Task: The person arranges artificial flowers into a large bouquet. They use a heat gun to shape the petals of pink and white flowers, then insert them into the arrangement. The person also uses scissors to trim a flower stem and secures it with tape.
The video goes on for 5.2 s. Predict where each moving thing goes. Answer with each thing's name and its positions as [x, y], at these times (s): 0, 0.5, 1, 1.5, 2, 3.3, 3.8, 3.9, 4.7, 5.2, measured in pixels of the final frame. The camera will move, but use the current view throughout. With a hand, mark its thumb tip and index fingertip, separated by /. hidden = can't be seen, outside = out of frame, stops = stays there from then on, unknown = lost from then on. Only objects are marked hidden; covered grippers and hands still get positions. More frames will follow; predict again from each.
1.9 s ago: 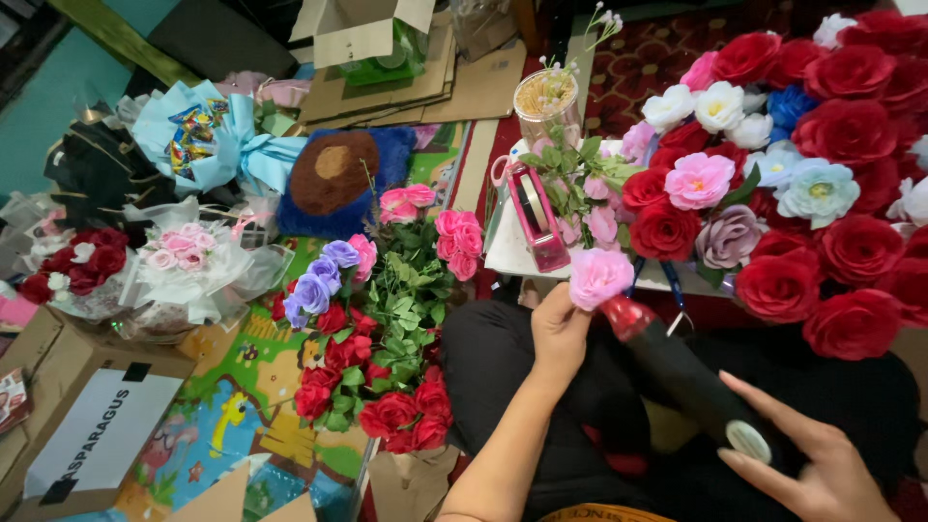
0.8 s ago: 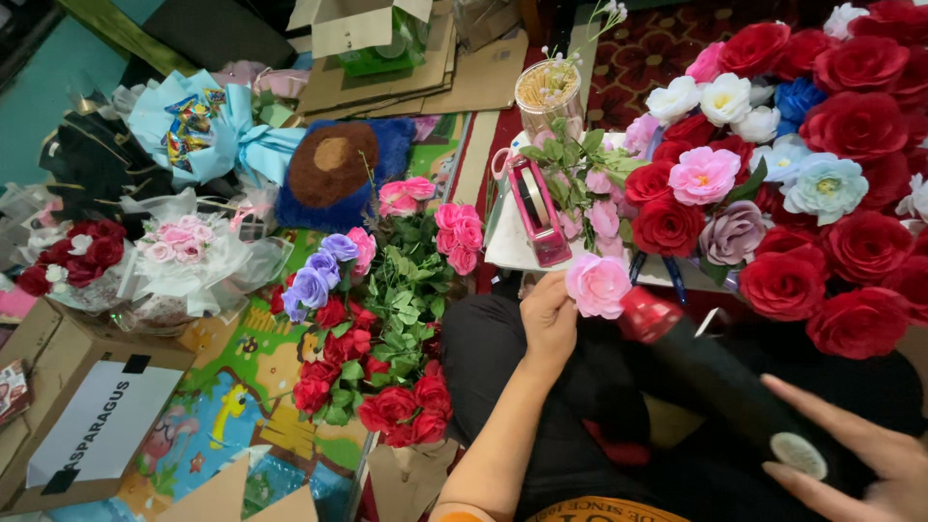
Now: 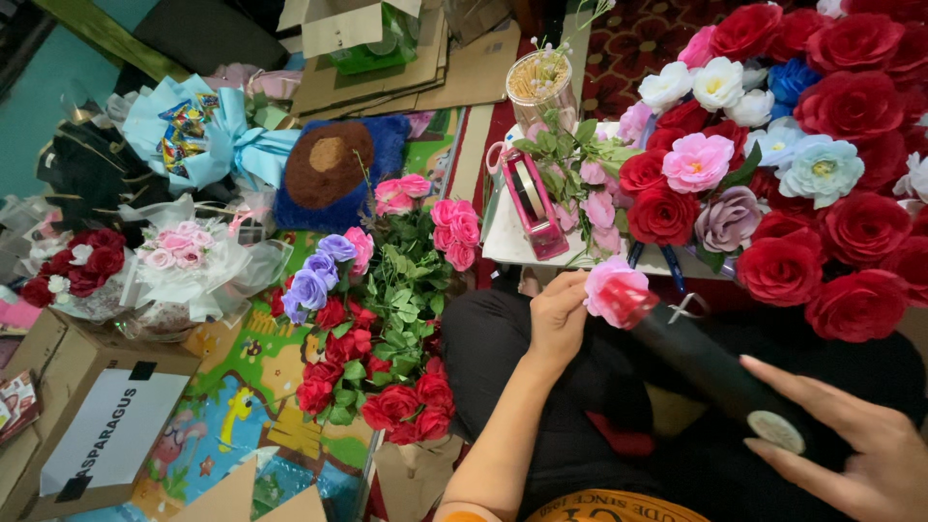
pink artificial flower: [612, 289] [616, 295] [604, 281] [615, 288] [610, 301] [600, 289] [614, 305] [611, 313] [593, 281] [591, 264]
black heat gun with red nozzle: [710, 374] [725, 352] [723, 365] [692, 380] [723, 360] [709, 392] [699, 376] [702, 363] [702, 367] [729, 350]
right hand: [755, 451]/[749, 359] [765, 432]/[760, 343] [767, 442]/[761, 354] [746, 460]/[733, 370] [764, 437]/[760, 347] [764, 478]/[751, 385] [742, 454]/[735, 368] [748, 443]/[749, 359] [740, 448]/[743, 364] [763, 439]/[775, 354]

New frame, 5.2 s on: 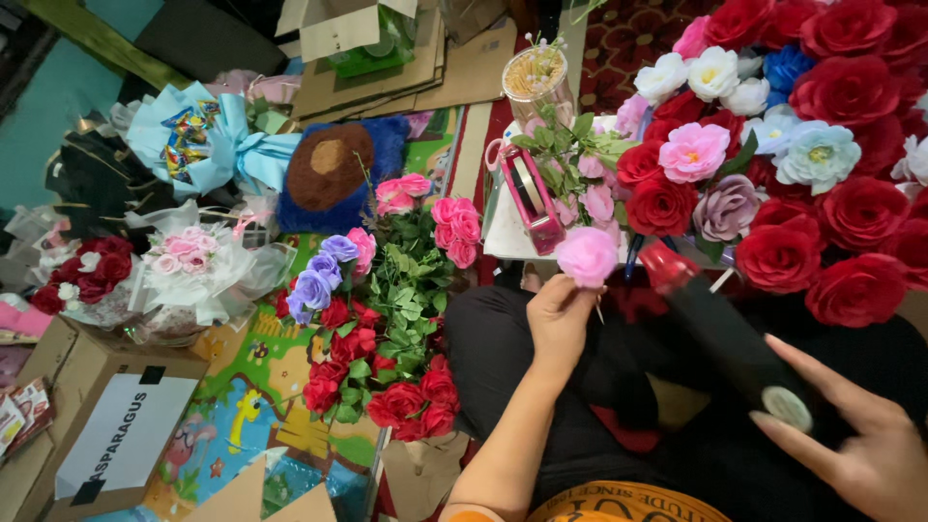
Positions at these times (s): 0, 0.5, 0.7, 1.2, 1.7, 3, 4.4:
pink artificial flower: [587, 255] [594, 245] [608, 252] [596, 248] [588, 253] [591, 280] [599, 286]
black heat gun with red nozzle: [725, 336] [721, 352] [716, 319] [730, 332] [695, 365] [702, 352] [718, 363]
left hand: [599, 287]/[600, 284] [604, 287]/[596, 265] [614, 293]/[608, 277] [602, 286]/[592, 271] [589, 280]/[589, 279] [575, 283]/[577, 282] [584, 287]/[592, 288]
right hand: [760, 423]/[771, 339] [760, 433]/[759, 349] [748, 407]/[758, 326] [765, 414]/[773, 332] [740, 444]/[735, 358] [747, 433]/[747, 347] [764, 449]/[765, 358]

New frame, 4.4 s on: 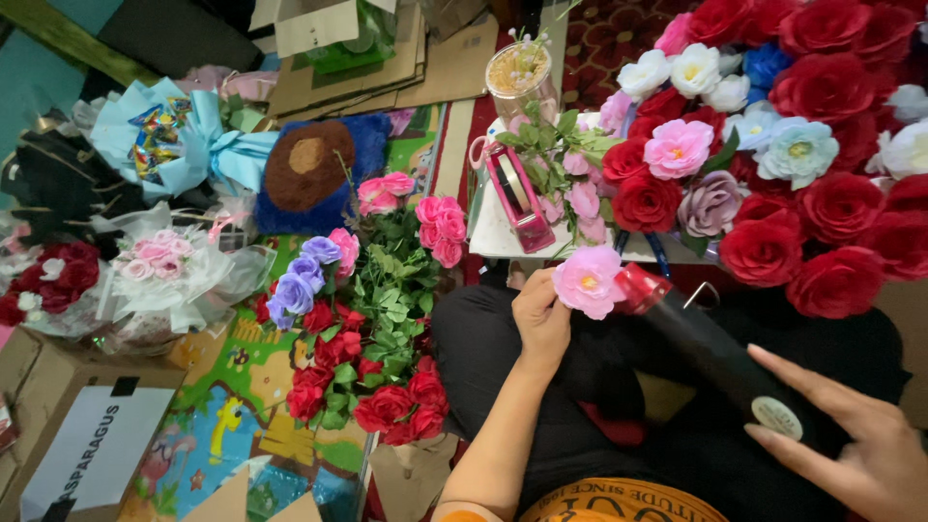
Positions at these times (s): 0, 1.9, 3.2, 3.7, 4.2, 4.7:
pink artificial flower: [589, 281] [666, 266] [666, 302] [667, 307] [653, 302] [667, 296]
black heat gun with red nozzle: [710, 355] outside outside stops
left hand: [574, 283]/[582, 283] [652, 273]/[661, 256] [655, 309]/[663, 301] [674, 315]/[669, 280] [665, 311]/[649, 275] [708, 337]/[655, 228]
right hand: [757, 439]/[755, 348] outside [648, 356]/[637, 264] [652, 369]/[661, 283] [693, 306]/[685, 263] [661, 312]/[671, 298]

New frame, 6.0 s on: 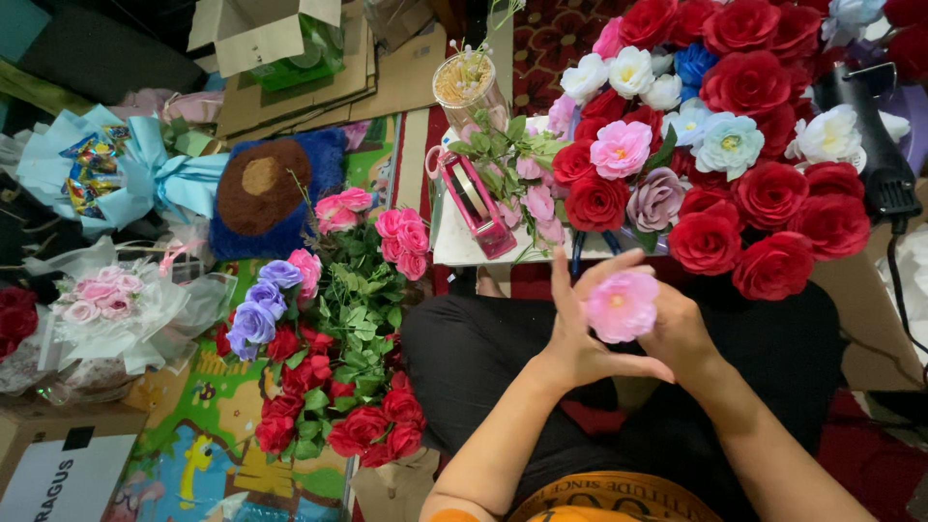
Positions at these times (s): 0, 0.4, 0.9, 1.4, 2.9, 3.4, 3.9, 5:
pink artificial flower: [621, 306] [635, 305] [619, 326] [614, 300] hidden hidden outside outside
left hand: [671, 380]/[553, 242] [658, 398]/[609, 261] [669, 338]/[571, 255] [617, 303]/[614, 289] [827, 59]/[807, 10] [804, 62]/[757, 41] [800, 68]/[758, 39] [798, 68]/[754, 53]
right hand: [621, 306]/[620, 295] [630, 312]/[635, 314] [609, 314]/[612, 311] [646, 325]/[637, 277] unknown

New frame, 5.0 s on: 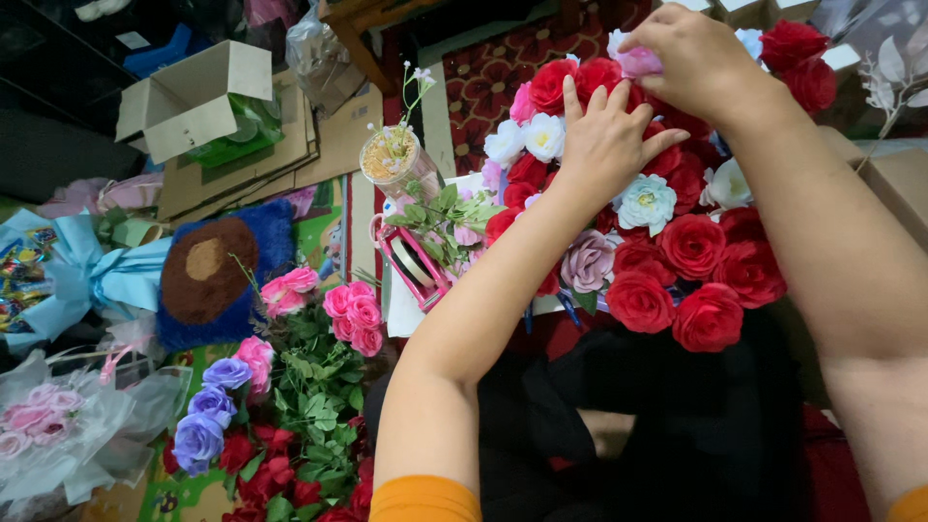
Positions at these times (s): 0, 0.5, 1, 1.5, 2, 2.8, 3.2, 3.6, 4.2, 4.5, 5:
black heat gun with red nozzle: [768, 175] [768, 175] [768, 175] [768, 175] [768, 175] [768, 159] [770, 153] [736, 220] [663, 362] [630, 373] [650, 372]
white artificial flower: [728, 184] [728, 184] [728, 184] [728, 184] [721, 167] [654, 200] [605, 215] [556, 217] [513, 238] [530, 245] [523, 244]
left hand: [684, 136]/[644, 119] [689, 144]/[648, 117] [686, 140]/[655, 96] [501, 276]/[507, 263] [577, 297]/[582, 281] [650, 288]/[654, 255] [611, 294]/[614, 264] [552, 289]/[564, 275] [517, 311]/[529, 280] [517, 315]/[526, 286] [510, 316]/[515, 287]
right hand: [639, 72]/[624, 47] [652, 81]/[631, 54] [656, 70]/[640, 47] [758, 160]/[755, 118] [722, 185]/[716, 139] [760, 173]/[796, 152] [759, 173]/[798, 142] unknown

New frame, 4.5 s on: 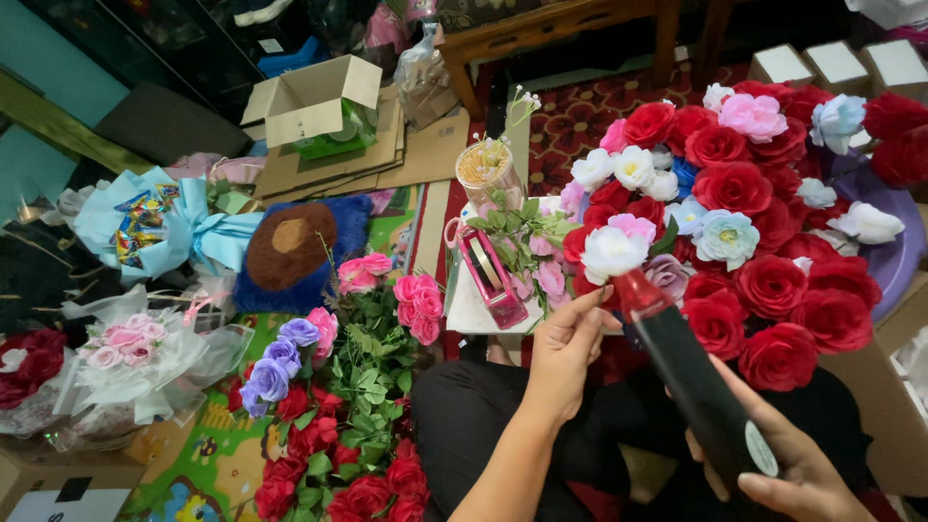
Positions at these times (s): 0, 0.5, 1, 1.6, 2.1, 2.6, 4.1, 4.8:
black heat gun with red nozzle: [696, 380] [716, 382] [686, 402] [707, 400] [673, 395] [674, 393] [677, 441] [707, 418]
white artificial flower: [613, 254] [606, 252] [610, 256] [596, 261] [605, 269] [595, 265] [592, 310] [589, 335]
left hand: [594, 310]/[605, 288] [586, 311]/[594, 288] [590, 313]/[595, 291] [576, 314]/[580, 291] [576, 318]/[577, 295] [573, 321]/[575, 299] [545, 316]/[556, 307] [545, 322]/[565, 319]
right hand: [744, 470]/[711, 360] [764, 481]/[726, 362] [738, 491]/[707, 373] [740, 490]/[720, 373] [716, 492]/[693, 376] [710, 483]/[689, 367] outside/[691, 412] [761, 510]/[724, 382]

